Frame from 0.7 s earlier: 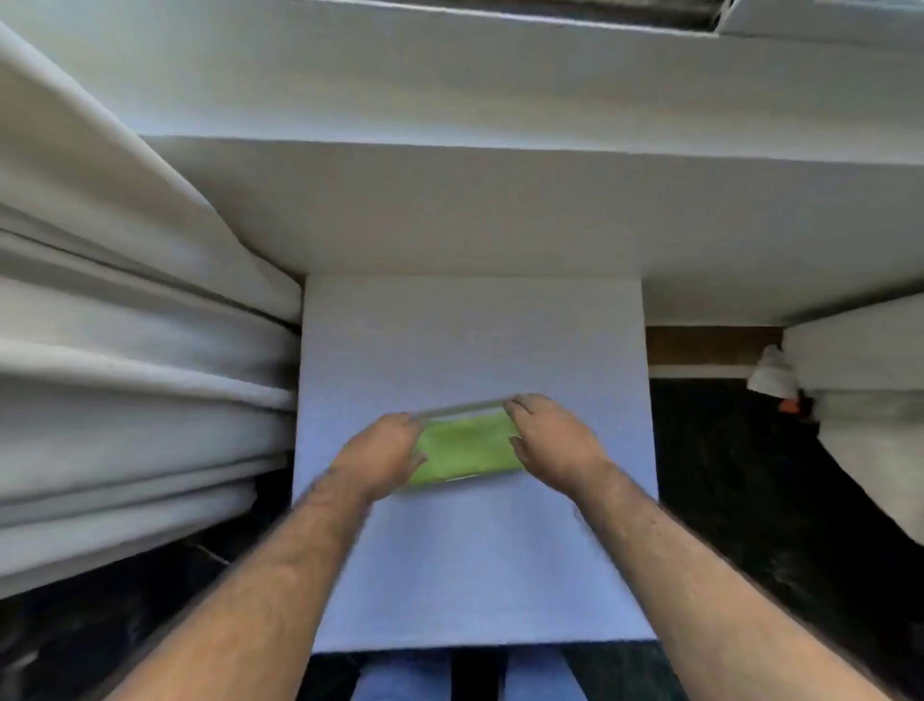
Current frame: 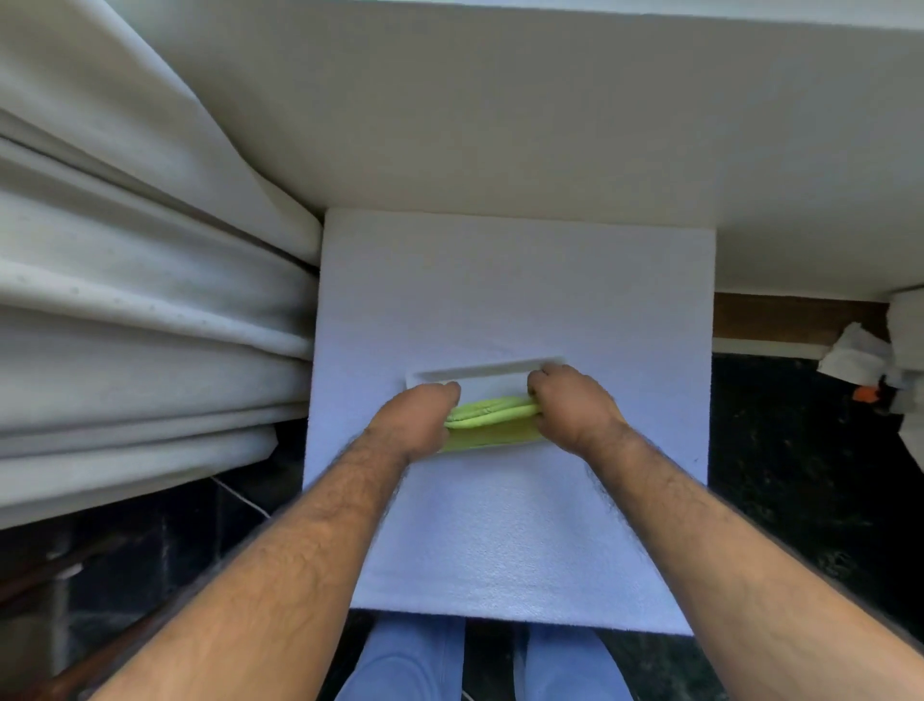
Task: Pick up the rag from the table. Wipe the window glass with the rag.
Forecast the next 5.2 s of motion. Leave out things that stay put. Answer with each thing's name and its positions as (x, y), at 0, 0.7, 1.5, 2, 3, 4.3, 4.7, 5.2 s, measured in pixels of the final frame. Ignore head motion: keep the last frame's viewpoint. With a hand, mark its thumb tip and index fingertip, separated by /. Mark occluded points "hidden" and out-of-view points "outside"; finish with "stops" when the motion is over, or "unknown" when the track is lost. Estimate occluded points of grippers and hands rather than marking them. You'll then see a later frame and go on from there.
folded green rag: (491, 423) (510, 76) hidden hidden hidden hidden hidden hidden
left hand: (435, 423)/(445, 409) (341, 79)/(336, 46) unknown
right hand: (552, 407)/(540, 395) (788, 61)/(820, 52) unknown

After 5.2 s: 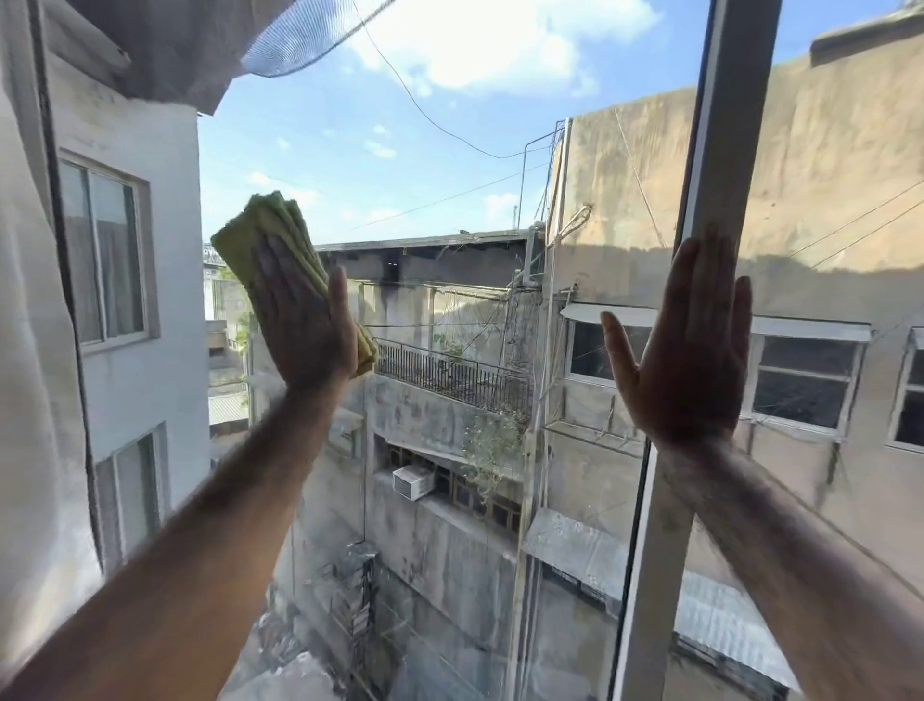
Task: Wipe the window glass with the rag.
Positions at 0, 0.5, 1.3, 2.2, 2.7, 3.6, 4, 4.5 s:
folded green rag: (293, 279) (330, 274) (555, 352) (325, 227) (469, 300) (470, 320) (474, 288) (464, 531)
left hand: (331, 269)/(267, 240) (386, 267)/(314, 227) (576, 417)/(583, 343) (375, 216)/(305, 187) (527, 338)/(473, 262) (433, 261)/(456, 219) (431, 249)/(389, 233) (371, 520)/(388, 519)
right hand: (616, 308)/(710, 243) (617, 309)/(711, 244) (625, 305)/(711, 242) (620, 304)/(711, 241) (622, 311)/(711, 251) (615, 315)/(705, 251) (511, 360)/(536, 325) (546, 525)/(540, 521)

